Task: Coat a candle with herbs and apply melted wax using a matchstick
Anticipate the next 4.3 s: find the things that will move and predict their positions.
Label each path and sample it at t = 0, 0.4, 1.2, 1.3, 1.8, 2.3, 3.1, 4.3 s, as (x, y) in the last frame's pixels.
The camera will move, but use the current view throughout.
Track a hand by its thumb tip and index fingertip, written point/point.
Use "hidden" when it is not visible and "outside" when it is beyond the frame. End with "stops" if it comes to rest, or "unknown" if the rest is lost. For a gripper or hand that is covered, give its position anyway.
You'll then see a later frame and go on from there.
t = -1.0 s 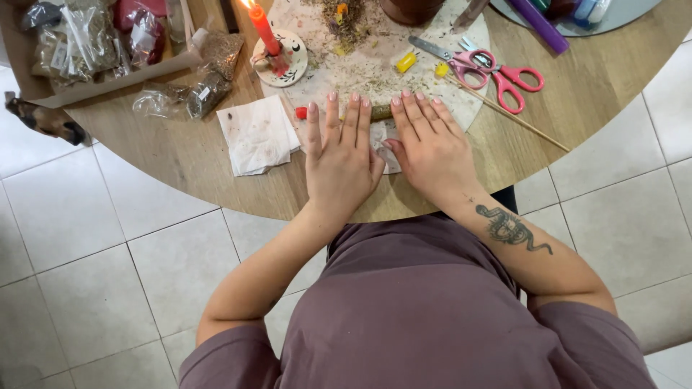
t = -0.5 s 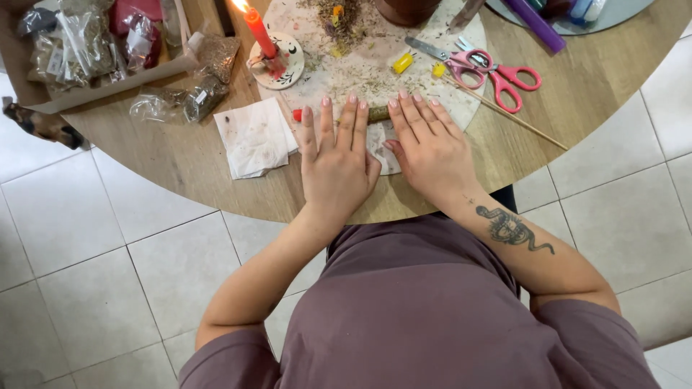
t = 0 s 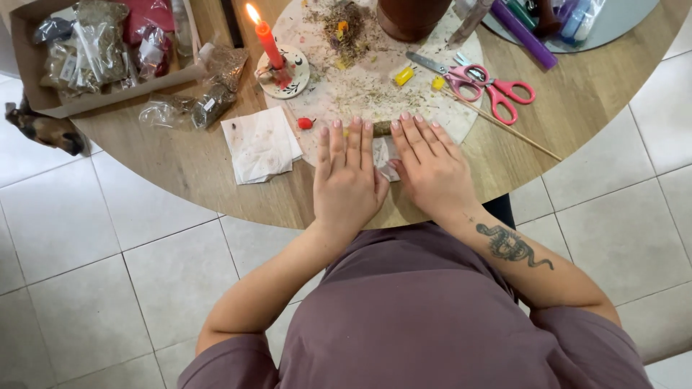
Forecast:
herb-coated yellow candle: (381, 129) (380, 121) (380, 121) (379, 119) (381, 124) (380, 125) (379, 89) (403, 92)
left hand: (375, 168)/(367, 120) (375, 157)/(367, 109) (379, 156)/(366, 108) (378, 160)/(366, 111) (374, 166)/(367, 117) (375, 168)/(368, 121) (372, 125)/(350, 72) (337, 97)/(343, 68)
right hand: (389, 157)/(394, 123) (385, 146)/(392, 109) (384, 143)/(392, 109) (387, 145)/(392, 112) (388, 150)/(391, 117) (388, 153)/(391, 122) (395, 130)/(390, 99) (439, 99)/(423, 85)

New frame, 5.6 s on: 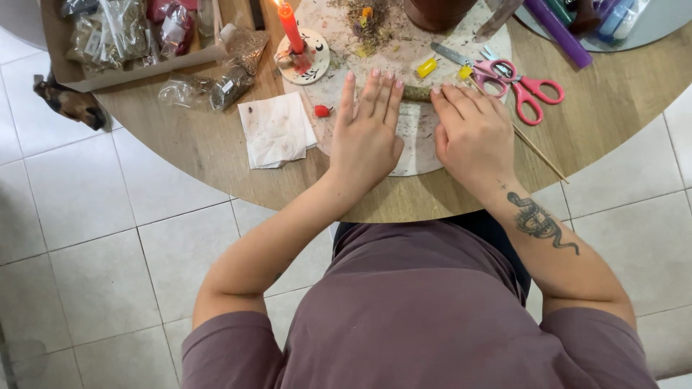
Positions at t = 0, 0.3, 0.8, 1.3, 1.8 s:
herb-coated yellow candle: (417, 94) (418, 95) (420, 94) (410, 96) (401, 124)
left hand: (399, 132)/(401, 82) (398, 133)/(400, 85) (399, 132)/(401, 85) (363, 80)/(372, 48) (384, 96)/(406, 89)
right hand: (446, 115)/(432, 91) (450, 115)/(436, 88) (444, 103)/(437, 83) (426, 124)/(424, 106) (417, 145)/(404, 133)

